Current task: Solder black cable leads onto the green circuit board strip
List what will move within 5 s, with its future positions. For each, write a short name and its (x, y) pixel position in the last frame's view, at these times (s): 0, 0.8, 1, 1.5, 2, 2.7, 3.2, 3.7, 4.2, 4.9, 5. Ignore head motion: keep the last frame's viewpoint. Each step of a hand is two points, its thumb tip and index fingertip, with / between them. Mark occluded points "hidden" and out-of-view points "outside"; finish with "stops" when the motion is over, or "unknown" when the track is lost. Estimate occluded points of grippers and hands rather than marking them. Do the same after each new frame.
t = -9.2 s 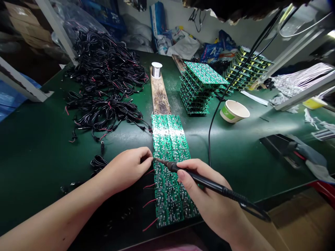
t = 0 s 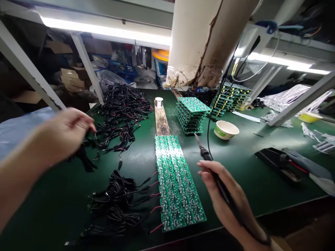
black soldering iron: (218, 180) (168, 175) (168, 178) (204, 175) (193, 169) (189, 168) (189, 170) (192, 165) (190, 132) stops
coiled black cable with red lead: (84, 153) (111, 167) (111, 167) (114, 164) stops
left hand: (91, 127)/(93, 130) (147, 177)/(147, 183) (149, 179)/(150, 183) (154, 163)/(155, 167) (153, 165)/(153, 170) stops
right hand: (204, 175)/(199, 166) (158, 176)/(155, 164) (160, 175)/(153, 166) (195, 166)/(186, 162) (180, 163)/(178, 169) (176, 164)/(175, 170) (174, 165)/(172, 170) (178, 161)/(176, 164) (181, 129)/(179, 132) stops

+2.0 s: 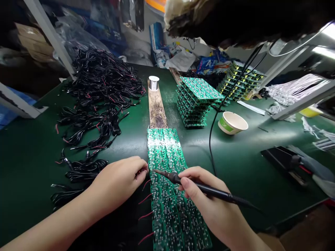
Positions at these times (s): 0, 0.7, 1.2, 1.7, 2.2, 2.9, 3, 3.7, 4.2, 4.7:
black soldering iron: (202, 188) (197, 188) (197, 192) (202, 186) (195, 128) (194, 130) (193, 130) (202, 174) (199, 190) (184, 129)
right hand: (182, 178)/(178, 184) (177, 180)/(174, 188) (175, 183)/(171, 189) (181, 177)/(177, 181) (183, 124)/(180, 126) (181, 126)/(179, 128) (181, 126)/(179, 128) (185, 166)/(180, 168) (181, 184)/(174, 184) (179, 128)/(172, 123)

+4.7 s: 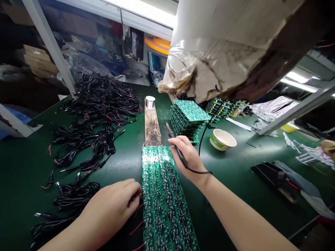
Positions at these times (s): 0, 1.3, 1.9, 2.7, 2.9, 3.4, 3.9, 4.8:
black soldering iron: (178, 149) (164, 136) (176, 138) (184, 153) (193, 193) (190, 211) (187, 211) (187, 217)
left hand: (136, 195)/(135, 203) (134, 189)/(135, 198) stops
right hand: (173, 148)/(167, 143) (158, 138)/(155, 130) (166, 136)/(164, 137) (174, 150)/(170, 149) (182, 184)/(176, 186) (175, 200)/(168, 201) (171, 203)/(164, 203) (171, 208)/(164, 205)

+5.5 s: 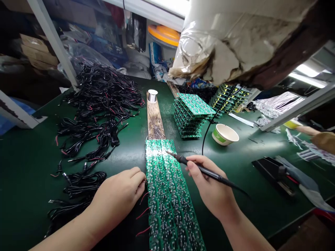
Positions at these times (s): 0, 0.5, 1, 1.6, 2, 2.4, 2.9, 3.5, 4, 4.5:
black soldering iron: (202, 169) (186, 146) (186, 144) (187, 145) (194, 163) (194, 190) (185, 184) (191, 182) (196, 189) (193, 191)
left hand: (141, 180)/(139, 187) (133, 165)/(137, 169) (138, 174)/(139, 182) (138, 176)/(137, 185) (141, 172)/(143, 177) (143, 170)/(142, 175) stops
right hand: (190, 162)/(185, 163) (177, 142)/(174, 142) (176, 141)/(173, 141) (177, 142)/(174, 142) (183, 158)/(178, 152) (180, 183)/(173, 180) (174, 179)/(167, 178) (179, 176)/(172, 174) (184, 182)/(177, 178) (179, 183)/(172, 180)

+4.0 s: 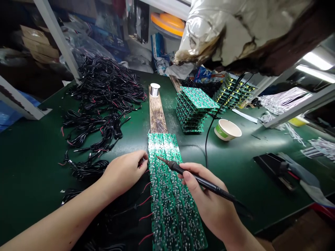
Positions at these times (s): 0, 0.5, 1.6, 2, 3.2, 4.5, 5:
black soldering iron: (198, 179) (194, 181) (196, 179) (207, 157) (183, 147) (164, 169) (168, 163)
coiled black cable with red lead: (90, 171) (92, 171) (91, 171) (97, 176) (88, 164) (90, 172) (89, 171)
left hand: (145, 161)/(146, 164) (146, 161)/(146, 166) (145, 163)/(144, 168) (136, 149)/(134, 154) (135, 155)/(141, 156) (144, 165)/(146, 168) (148, 167)/(149, 170)
right hand: (186, 172)/(179, 169) (182, 173)/(175, 171) (184, 172)/(177, 171) (195, 153)/(189, 151) (171, 140)/(167, 135) (153, 172)/(149, 156) (156, 166)/(154, 152)

